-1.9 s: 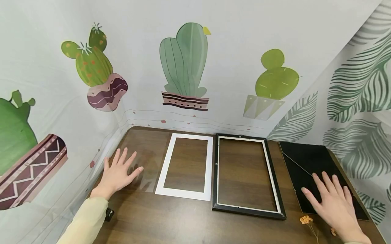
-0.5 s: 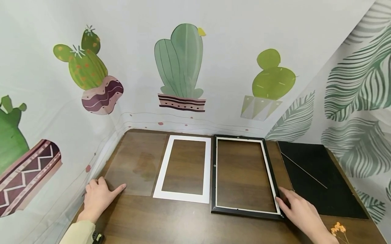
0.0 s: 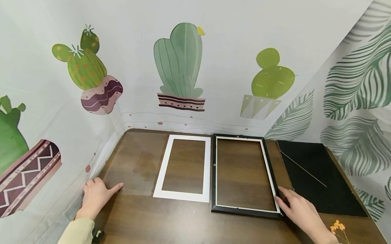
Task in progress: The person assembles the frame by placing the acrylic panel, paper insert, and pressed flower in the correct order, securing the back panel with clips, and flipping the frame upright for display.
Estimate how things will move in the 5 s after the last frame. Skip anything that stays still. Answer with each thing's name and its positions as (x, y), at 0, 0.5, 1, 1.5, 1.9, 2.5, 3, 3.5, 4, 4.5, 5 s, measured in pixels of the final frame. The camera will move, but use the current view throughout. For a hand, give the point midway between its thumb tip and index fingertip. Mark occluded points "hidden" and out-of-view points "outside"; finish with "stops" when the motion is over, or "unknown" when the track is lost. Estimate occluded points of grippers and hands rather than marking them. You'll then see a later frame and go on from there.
clear acrylic panel: (136, 161) (134, 161) (133, 160) (134, 159) (135, 158) (140, 159) (159, 161) (181, 166) (199, 169) (222, 172) (241, 172)
left hand: (111, 189) (109, 186) (105, 181) (103, 175) (103, 173) (106, 171) (125, 174) (146, 176) (168, 179) (190, 180) (206, 180)
right hand: (278, 194) (278, 195) (278, 194) (278, 194) (278, 195) (278, 194) (278, 194) (278, 195) (278, 193) (269, 186) (264, 186)

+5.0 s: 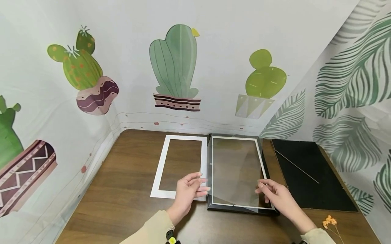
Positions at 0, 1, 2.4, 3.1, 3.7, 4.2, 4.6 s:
left hand: (202, 179) (216, 184) (214, 185) (214, 187) (217, 190) (219, 192) (219, 192)
right hand: (259, 183) (271, 178) (266, 177) stops

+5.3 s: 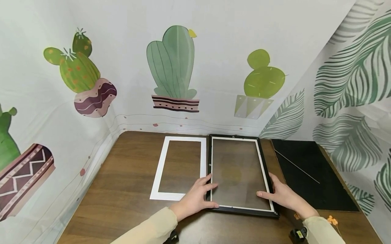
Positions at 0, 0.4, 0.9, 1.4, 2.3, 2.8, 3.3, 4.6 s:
left hand: (219, 196) (218, 197) (217, 197) (212, 193) (214, 202) (213, 201) (212, 201) (177, 182)

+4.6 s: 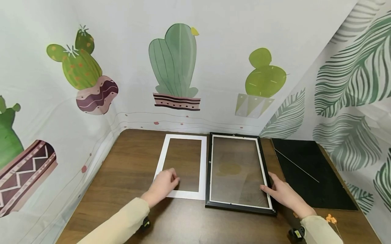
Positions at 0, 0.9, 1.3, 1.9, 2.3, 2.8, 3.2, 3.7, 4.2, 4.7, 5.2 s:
white paper mat insert: (180, 165) (177, 165) (175, 165) (173, 160) (175, 158) (178, 149) (196, 155) (220, 162) (231, 167) (234, 168) (234, 168)
left hand: (178, 180) (154, 174) (152, 172) (150, 167) (152, 166) (152, 159) (170, 162) (195, 166) (208, 171) (211, 174) (211, 175)

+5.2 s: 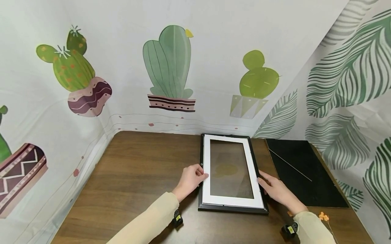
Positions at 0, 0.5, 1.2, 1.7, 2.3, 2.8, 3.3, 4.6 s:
orange pressed flower sprig: (290, 213) (290, 213) (290, 213) (290, 213) (290, 213) (290, 213) (285, 218) (265, 180)
right hand: (258, 176) (257, 178) (257, 178) (280, 186) (305, 221) unknown

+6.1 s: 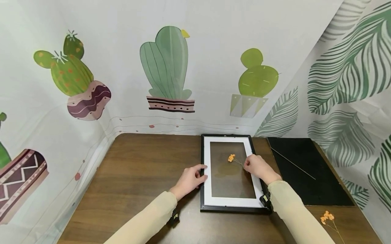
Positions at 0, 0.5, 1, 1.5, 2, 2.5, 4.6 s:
left hand: (208, 172) (208, 172) (208, 172) (208, 172) (208, 172) (208, 172) (210, 181)
right hand: (247, 168) (248, 170) (250, 171) (250, 172) (273, 178) (314, 206) unknown

